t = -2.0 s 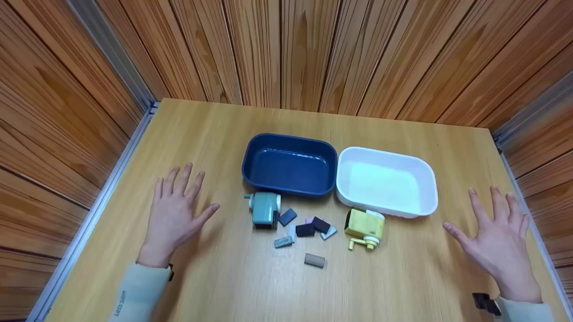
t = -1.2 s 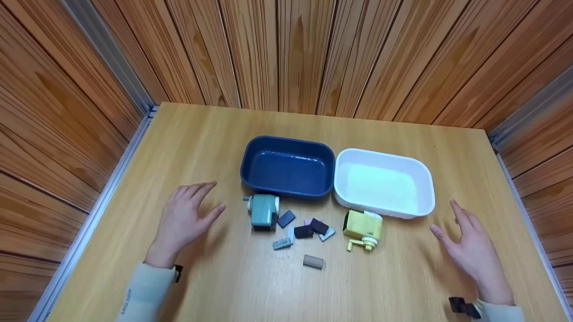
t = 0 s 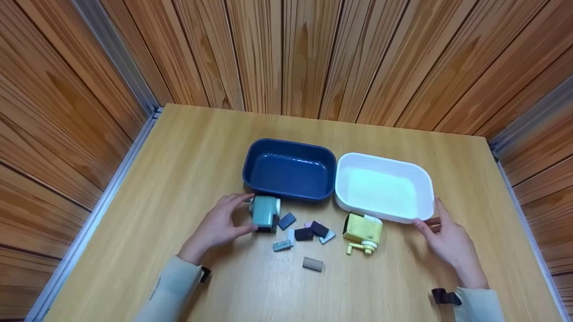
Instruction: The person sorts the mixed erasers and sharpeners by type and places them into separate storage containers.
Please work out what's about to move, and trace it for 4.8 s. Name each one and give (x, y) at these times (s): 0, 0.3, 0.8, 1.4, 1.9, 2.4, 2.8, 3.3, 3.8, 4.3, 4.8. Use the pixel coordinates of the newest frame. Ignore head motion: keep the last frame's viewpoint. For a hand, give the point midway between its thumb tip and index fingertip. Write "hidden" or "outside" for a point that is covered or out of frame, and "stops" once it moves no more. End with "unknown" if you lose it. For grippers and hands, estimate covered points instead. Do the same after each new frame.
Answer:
left hand: (260, 211) (264, 212) (267, 210) (269, 211) (271, 213) (270, 213) (270, 213) (271, 215) (271, 215) (275, 214) (278, 208)

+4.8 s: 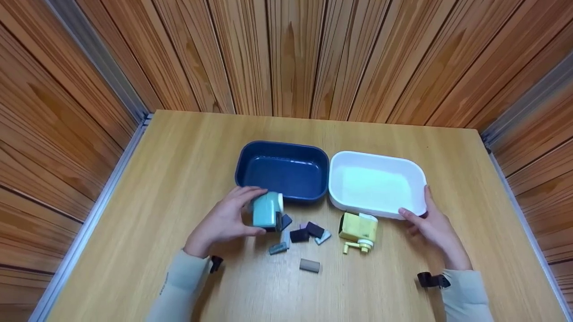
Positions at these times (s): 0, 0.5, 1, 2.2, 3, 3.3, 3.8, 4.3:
teal pencil sharpener: (267, 211) (269, 200) (274, 186) (296, 166) (307, 168) (306, 172) (307, 178) (304, 178)
left hand: (272, 211) (274, 199) (279, 186) (300, 165) (312, 167) (311, 172) (312, 178) (309, 178)

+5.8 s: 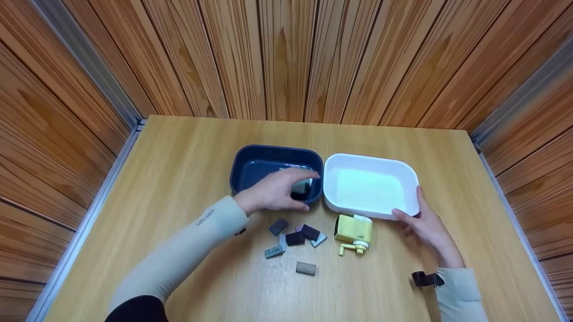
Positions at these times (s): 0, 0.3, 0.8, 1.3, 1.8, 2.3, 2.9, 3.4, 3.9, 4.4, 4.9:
yellow pencil sharpener: (354, 231) (354, 231) (354, 231) (354, 231) (357, 234) (358, 236) (358, 245) (358, 246) (356, 237) (347, 223) (324, 203)
left hand: (319, 192) (329, 208) (340, 222) (350, 230) (352, 234) (358, 237) (357, 242) (357, 243) (354, 235) (345, 220) (322, 201)

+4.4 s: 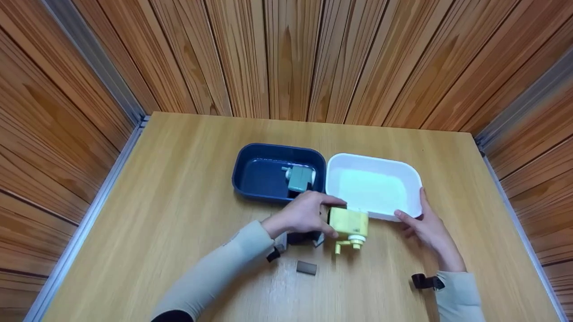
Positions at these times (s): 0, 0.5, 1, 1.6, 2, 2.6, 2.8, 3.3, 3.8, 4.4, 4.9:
yellow pencil sharpener: (348, 224) (326, 203) (305, 187) (279, 169) (274, 166) (276, 169) (275, 170) (272, 176) stops
left hand: (347, 221) (324, 201) (302, 184) (277, 167) (272, 163) (274, 165) (273, 167) (270, 174) (268, 173) (269, 168) (262, 169)

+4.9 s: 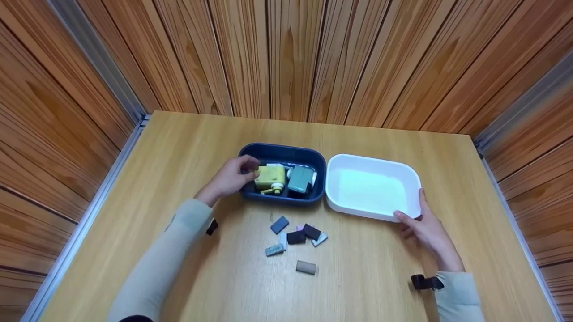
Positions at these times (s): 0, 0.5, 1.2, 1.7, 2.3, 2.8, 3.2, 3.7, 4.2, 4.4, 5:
left hand: (263, 169) (251, 175) (242, 178) (245, 174) stops
right hand: (413, 200) (413, 200) (413, 200) (414, 200) (413, 200) (415, 201) (412, 207) (389, 217) (362, 222) (354, 223) (330, 228)

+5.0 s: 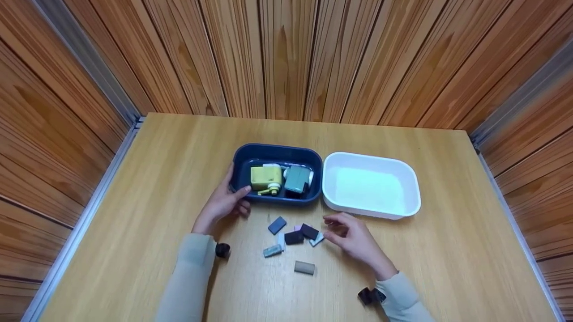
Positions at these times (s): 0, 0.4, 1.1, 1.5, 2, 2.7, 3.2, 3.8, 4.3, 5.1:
black eraser: (309, 232) (309, 232) (309, 231) (310, 230) (314, 229) (318, 224) (322, 219) (328, 205) (333, 191) (345, 168)
right hand: (327, 227) (318, 235) (315, 234) (316, 233) (321, 231) (326, 227) (329, 222) (335, 207) (340, 192) (352, 171)

